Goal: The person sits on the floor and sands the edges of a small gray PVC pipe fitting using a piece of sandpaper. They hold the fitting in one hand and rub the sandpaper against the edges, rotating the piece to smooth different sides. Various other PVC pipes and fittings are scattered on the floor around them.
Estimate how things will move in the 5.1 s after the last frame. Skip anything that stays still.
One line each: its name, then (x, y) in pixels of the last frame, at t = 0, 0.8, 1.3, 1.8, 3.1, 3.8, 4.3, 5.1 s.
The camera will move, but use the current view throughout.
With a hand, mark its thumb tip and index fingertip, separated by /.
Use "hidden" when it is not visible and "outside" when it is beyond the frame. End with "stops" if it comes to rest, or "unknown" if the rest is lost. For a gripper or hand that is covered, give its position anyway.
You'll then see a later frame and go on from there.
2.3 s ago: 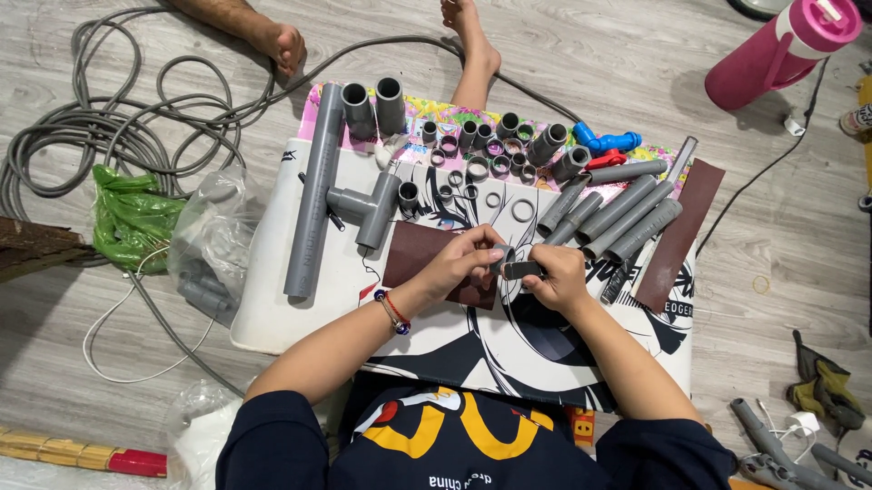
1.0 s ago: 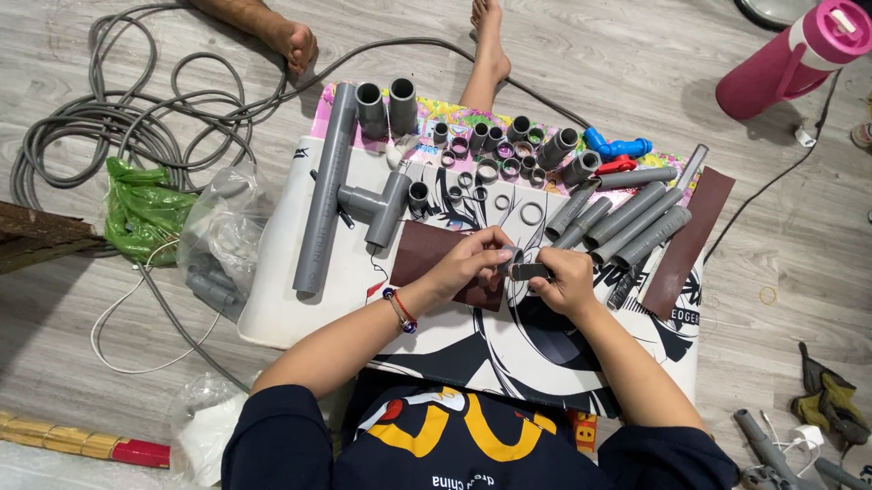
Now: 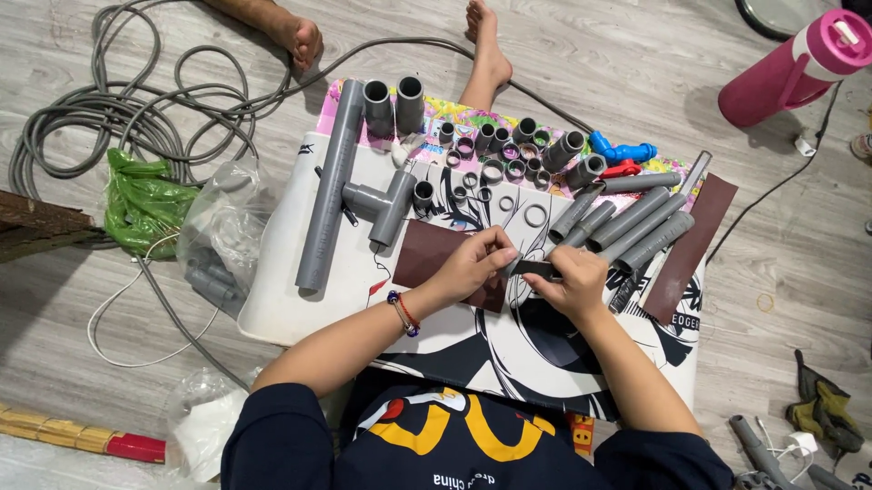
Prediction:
small gray PVC pipe fitting: (512, 261) (527, 260) (530, 263) (529, 263) (527, 260) stops
flat black sandpaper stick: (538, 268) (530, 277) (536, 280) (532, 279) (518, 282) (529, 267) stops
left hand: (513, 251)/(513, 255) (522, 259)/(529, 241) (524, 269)/(529, 248) (522, 271)/(528, 252) (520, 270)/(523, 247) (523, 275)/(525, 250) (518, 267)/(522, 243) (525, 277)/(527, 250)
right hand: (521, 274)/(555, 271) (528, 280)/(539, 266) (526, 282)/(525, 280) (529, 282)/(525, 270) (525, 286)/(519, 267) (538, 275)/(529, 249) stops

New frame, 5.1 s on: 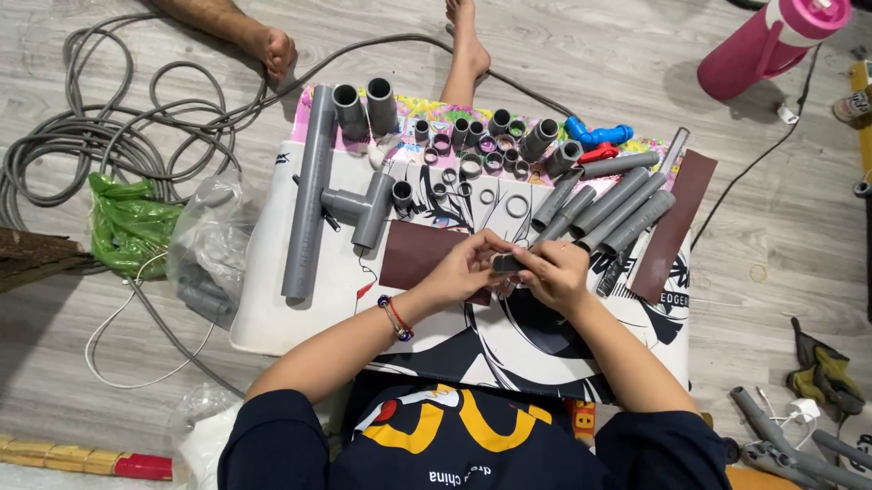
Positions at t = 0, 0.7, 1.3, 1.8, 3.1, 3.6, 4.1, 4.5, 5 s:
small gray PVC pipe fitting: (508, 255) (507, 247) (515, 253) (508, 250) (498, 257) (495, 265) stops
flat black sandpaper stick: (511, 263) (503, 265) (531, 261) (546, 253) (535, 258) (519, 273) (532, 262) (531, 263) (519, 269)
left hand: (511, 272)/(512, 244) (507, 257)/(507, 238) (512, 263)/(514, 243) (508, 256)/(512, 238) (495, 249)/(504, 246) (491, 247)/(499, 252) (486, 244)/(500, 256) (484, 245)/(500, 257) (486, 245)/(504, 261)
right hand: (521, 270)/(510, 247) (511, 266)/(505, 252) (502, 278)/(497, 271) (513, 265)/(510, 262) (513, 269)/(508, 265) (489, 290)/(483, 290) (510, 274)/(500, 265) (505, 280)/(495, 269) (498, 284)/(486, 275)

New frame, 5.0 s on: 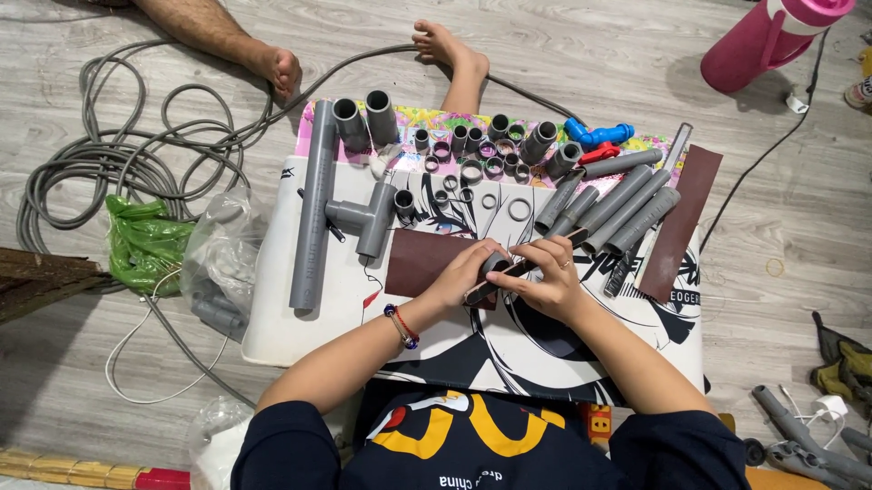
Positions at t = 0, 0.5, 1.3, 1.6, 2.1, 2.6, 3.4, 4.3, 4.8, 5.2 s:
small gray PVC pipe fitting: (495, 265) (494, 265) (495, 264) (493, 265) (493, 264) (493, 263) (500, 272) stops
flat black sandpaper stick: (522, 267) (522, 267) (521, 266) (521, 266) (518, 266) (523, 258) (518, 275) (481, 238) (552, 255) (539, 267)
left hand: (490, 244)/(508, 260) (492, 242)/(509, 260) (490, 245)/(507, 258) (488, 244)/(506, 259) (487, 243)/(506, 258) (490, 237)/(508, 254) (502, 255)/(508, 263) (496, 260)/(497, 273) (493, 253)/(503, 266) (495, 266)/(507, 258)
right hand: (502, 283)/(490, 274) (499, 284)/(488, 273) (497, 282)/(488, 271) (497, 282)/(488, 273) (495, 282)/(487, 270) (504, 275)/(496, 266) (497, 286)/(485, 289) (494, 251)/(470, 175) (550, 272)/(549, 232) (536, 279)/(544, 247)

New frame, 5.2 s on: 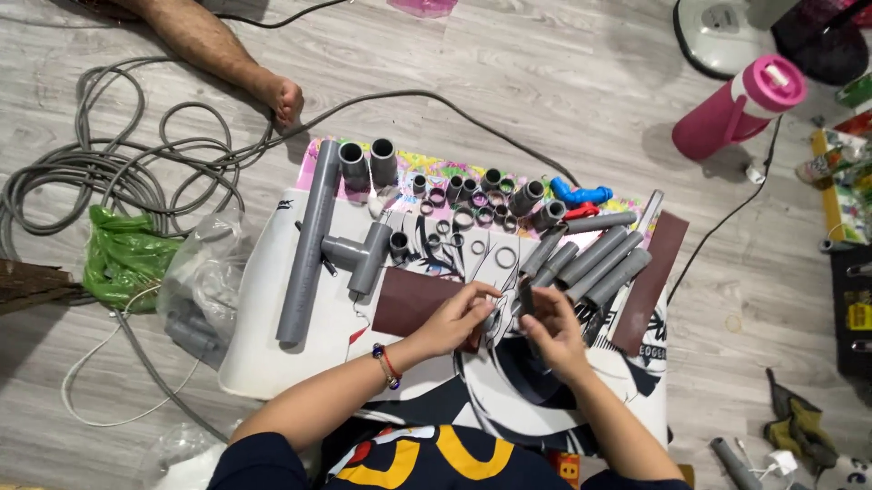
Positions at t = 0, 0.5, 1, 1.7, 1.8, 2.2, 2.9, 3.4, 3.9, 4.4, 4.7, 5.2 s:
small gray PVC pipe fitting: (489, 314) (475, 295) (460, 291) (461, 274) (465, 283) (461, 298) (481, 266) (478, 250) (476, 254) (478, 251) (483, 253) (487, 254)
flat black sandpaper stick: (527, 306) (499, 304) (473, 292) (502, 282) (499, 279) (499, 285) (528, 242) (489, 251) stops
left hand: (487, 304)/(497, 296) (471, 277)/(490, 280) (455, 278)/(471, 273) (458, 282)/(456, 265) (458, 288)/(455, 276) (462, 303)/(454, 282) (492, 273)/(481, 253) (486, 263)/(465, 232) (493, 265)/(461, 237) (491, 263)/(463, 238) (493, 265)/(468, 245) (495, 266)/(480, 247)
right hand: (524, 317)/(532, 287) (506, 331)/(498, 299) (504, 314)/(490, 298) (522, 309)/(512, 283) (521, 306)/(508, 282) (517, 309)/(501, 285) (533, 280)/(539, 252) (502, 285)/(502, 262) (504, 283)/(504, 262) (507, 279)/(504, 258) stops

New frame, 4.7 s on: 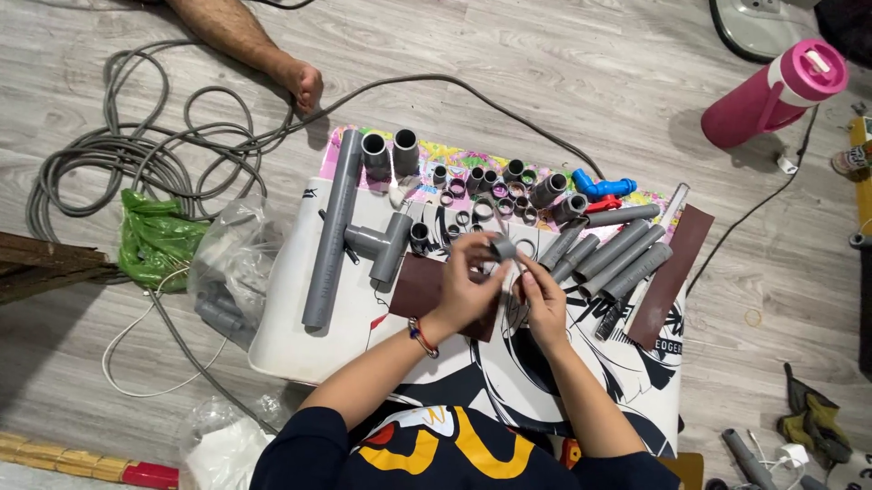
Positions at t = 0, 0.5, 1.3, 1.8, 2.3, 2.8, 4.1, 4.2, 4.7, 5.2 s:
small gray PVC pipe fitting: (501, 249) (506, 250) (490, 247) (494, 245) (512, 271) (478, 250) (500, 261) (493, 255) (490, 240) (506, 247)
flat black sandpaper stick: (508, 245) (506, 242) (499, 244) (500, 243) (501, 249) (507, 243) (510, 244) (509, 251) (495, 261) (494, 259)
left hand: (511, 261)/(487, 240) (513, 263)/(499, 243) (492, 254)/(484, 238) (496, 255)/(486, 235) (519, 285)/(507, 260) (486, 262)/(471, 235) (515, 277)/(505, 250) (502, 268)/(492, 246) (493, 267)/(491, 229) (495, 268)/(502, 233)
right hand: (527, 274)/(517, 251) (526, 274)/(515, 254) (512, 281)/(504, 253) (509, 284)/(505, 256) (512, 285)/(504, 261) (523, 282)/(516, 255) (529, 280)/(522, 250) (528, 284)/(520, 254) (509, 291)/(506, 261) (506, 288)/(504, 259)

